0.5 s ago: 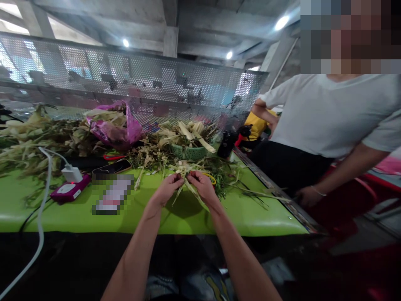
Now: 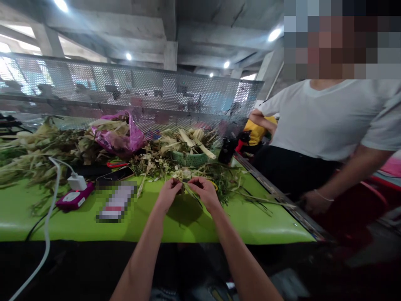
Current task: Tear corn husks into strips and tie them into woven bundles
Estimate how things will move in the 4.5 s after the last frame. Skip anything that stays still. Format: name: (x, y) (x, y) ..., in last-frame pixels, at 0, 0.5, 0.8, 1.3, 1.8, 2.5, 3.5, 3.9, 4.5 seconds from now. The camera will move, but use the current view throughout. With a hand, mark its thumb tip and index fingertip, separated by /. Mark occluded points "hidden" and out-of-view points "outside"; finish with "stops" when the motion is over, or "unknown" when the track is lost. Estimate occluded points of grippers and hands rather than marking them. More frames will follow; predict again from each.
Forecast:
left hand: (184, 183)/(181, 185) (182, 183)/(178, 183) (182, 182)/(177, 182) (186, 184)/(182, 184) (186, 185)/(182, 187) (183, 180)/(180, 184) (191, 188)/(190, 186) (190, 185)/(187, 183) (189, 185)/(187, 184)

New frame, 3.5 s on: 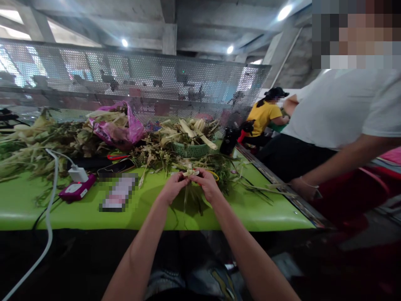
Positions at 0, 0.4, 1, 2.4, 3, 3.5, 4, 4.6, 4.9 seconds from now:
left hand: (193, 179)/(192, 177) (191, 176)/(189, 174) (190, 176)/(188, 175) (191, 174)/(191, 176) (185, 171)/(182, 172) (186, 172)/(183, 175) (184, 170)/(181, 172) stops

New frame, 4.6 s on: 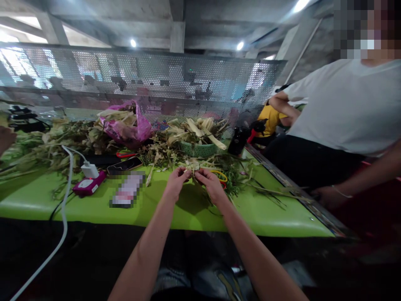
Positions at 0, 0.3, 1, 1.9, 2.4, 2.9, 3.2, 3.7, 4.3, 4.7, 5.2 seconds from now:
left hand: (192, 170)/(188, 171) (193, 171)/(189, 171) (195, 175)/(192, 174) (199, 178)/(194, 173) (197, 175)/(194, 174) (194, 175)/(193, 174) (196, 174)/(193, 171) (194, 172)/(189, 169) (192, 171)/(186, 169) (192, 170)/(189, 169) (184, 166)/(179, 167)
right hand: (195, 174)/(195, 176) (193, 176)/(194, 178) (196, 174)/(196, 169) (197, 172)/(198, 170) (198, 172)/(199, 171) (197, 173)/(199, 173) (199, 170)/(199, 169) (199, 172)/(200, 172) (195, 175)/(196, 174) (193, 178)/(195, 175) (204, 169)/(201, 169)

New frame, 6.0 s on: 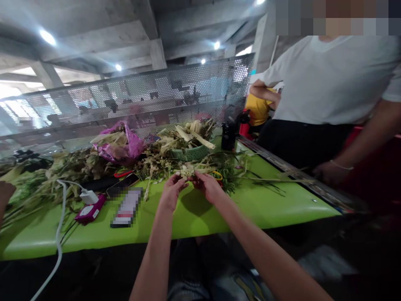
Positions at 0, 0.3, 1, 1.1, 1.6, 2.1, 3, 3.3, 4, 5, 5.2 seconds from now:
woven corn husk strip bundle: (187, 174) (189, 173) (178, 174) (177, 174) (173, 172) (173, 171) (171, 173) (173, 173) (185, 178) stops
left hand: (185, 179)/(182, 174) (185, 180)/(181, 175) (181, 176)/(174, 175) (181, 175)/(174, 174) (177, 174)/(171, 175) (176, 173)/(171, 173) (174, 174)/(172, 173) (175, 174)/(173, 173) (184, 180)/(183, 174) stops
right hand: (194, 172)/(194, 174) (195, 171)/(195, 175) (193, 174)/(194, 177) (192, 175)/(193, 177) (188, 181)/(188, 181) (185, 183)/(184, 185) (189, 178)/(186, 181) (191, 176)/(187, 177) (189, 178)/(189, 176) (186, 180)/(188, 175) (186, 181)/(187, 176)

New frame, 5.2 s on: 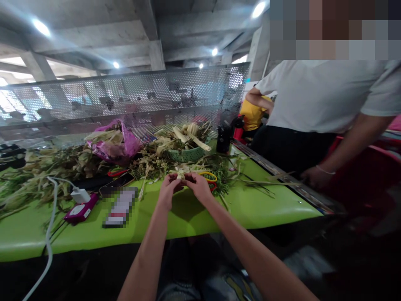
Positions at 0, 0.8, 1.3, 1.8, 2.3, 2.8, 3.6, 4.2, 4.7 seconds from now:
woven corn husk strip bundle: (180, 176) (178, 177) (179, 175) (170, 174) (172, 175) (183, 179) stops
left hand: (182, 179)/(177, 176) (175, 174)/(174, 177) (176, 174)/(175, 176) (161, 172)/(160, 174) (165, 173)/(163, 176) (182, 177)/(180, 177) (184, 181)/(181, 177) (183, 180)/(180, 176) (183, 178)/(181, 176)

